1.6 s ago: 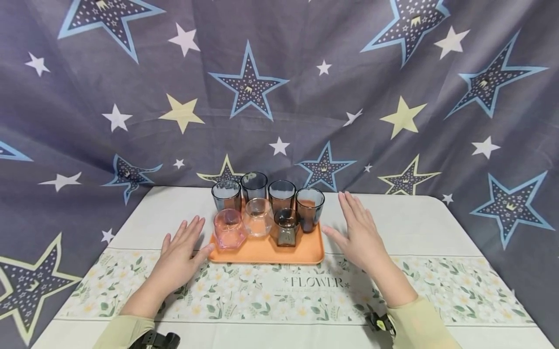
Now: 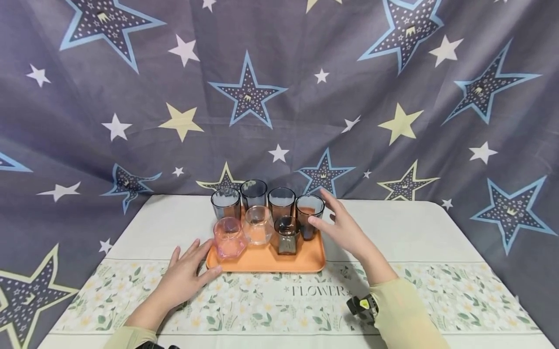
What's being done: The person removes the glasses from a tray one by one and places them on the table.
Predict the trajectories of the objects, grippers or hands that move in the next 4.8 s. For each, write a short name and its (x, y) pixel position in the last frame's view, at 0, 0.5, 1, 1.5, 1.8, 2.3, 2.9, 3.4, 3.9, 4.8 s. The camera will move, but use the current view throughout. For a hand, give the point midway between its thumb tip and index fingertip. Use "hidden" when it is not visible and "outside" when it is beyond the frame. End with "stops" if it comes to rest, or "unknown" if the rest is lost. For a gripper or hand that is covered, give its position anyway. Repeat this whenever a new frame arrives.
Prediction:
tall blue-gray glass: (309, 217) (309, 217) (309, 217) (309, 217) (311, 216) (319, 209) (332, 205) (342, 204) stops
right hand: (310, 202) (308, 202) (305, 203) (304, 206) (306, 205) (315, 197) (328, 194) (339, 194) stops

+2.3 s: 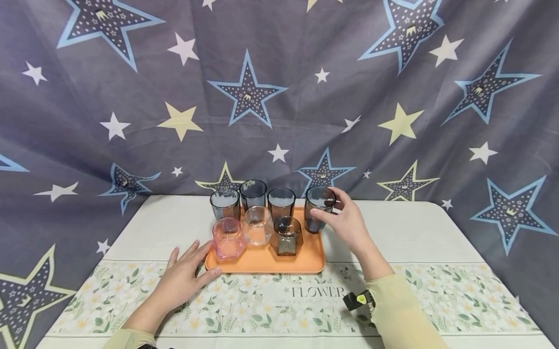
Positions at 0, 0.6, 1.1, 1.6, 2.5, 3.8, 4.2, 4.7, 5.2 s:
tall blue-gray glass: (319, 209) (333, 205) (342, 204) (343, 207) stops
right hand: (315, 197) (328, 194) (339, 194) (341, 195) (341, 197) (331, 179) (309, 181) (285, 185) (275, 191)

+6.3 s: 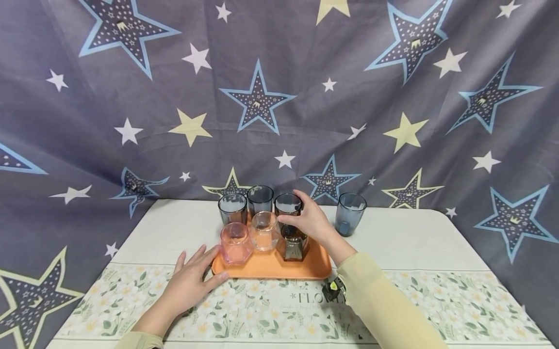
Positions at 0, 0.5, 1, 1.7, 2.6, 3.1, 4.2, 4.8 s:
tall blue-gray glass: (288, 213) (289, 212) (288, 209) (294, 202) (315, 197) (331, 203) (377, 227) (386, 222)
right hand: (281, 202) (281, 203) (281, 199) (287, 190) (309, 185) (324, 190) (369, 211) (381, 207)

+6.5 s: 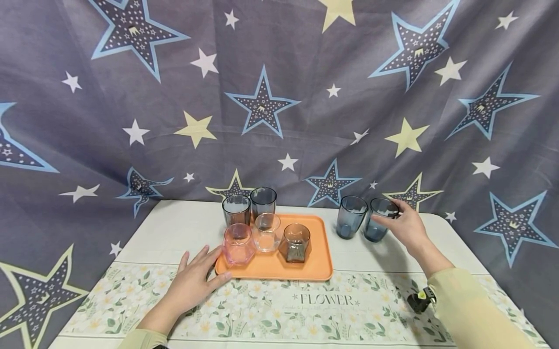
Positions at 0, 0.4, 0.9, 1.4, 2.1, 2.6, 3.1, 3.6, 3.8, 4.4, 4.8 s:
right hand: (374, 206) (373, 206) (374, 206) (374, 205) (359, 186) (314, 185) (281, 185) (265, 186) (262, 187) (261, 190) (261, 193)

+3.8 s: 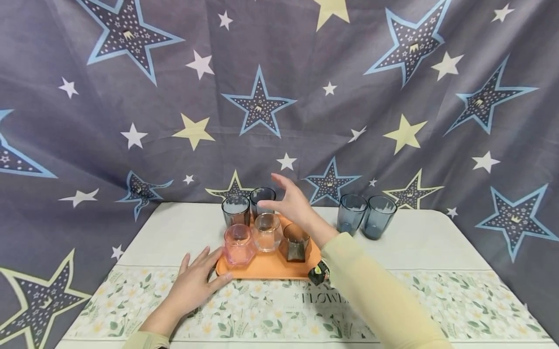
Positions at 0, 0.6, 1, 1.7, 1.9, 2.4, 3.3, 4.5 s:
tall blue-gray glass: (263, 206) (263, 206) (263, 206) (263, 206) (263, 206) (263, 206) (264, 204) (275, 188)
right hand: (260, 187) (260, 191) (260, 193) (257, 195) (257, 195) (257, 196) (257, 194) (267, 176)

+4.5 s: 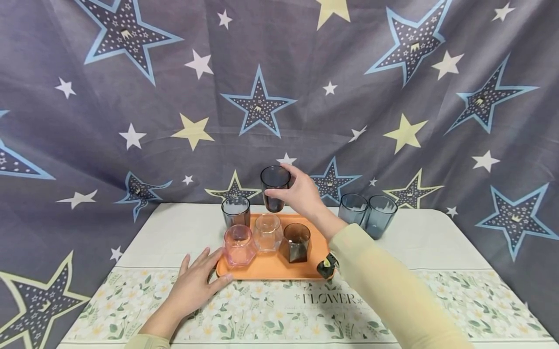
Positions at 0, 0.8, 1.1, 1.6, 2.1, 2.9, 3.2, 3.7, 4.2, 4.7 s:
tall blue-gray glass: (275, 188) (293, 187) (302, 190) (328, 198) (355, 208) (388, 220) (398, 222) (409, 220) (416, 218) (417, 216)
right hand: (268, 176) (287, 175) (295, 178) (321, 185) (348, 194) (380, 206) (390, 206) (402, 204) (412, 202) (416, 201)

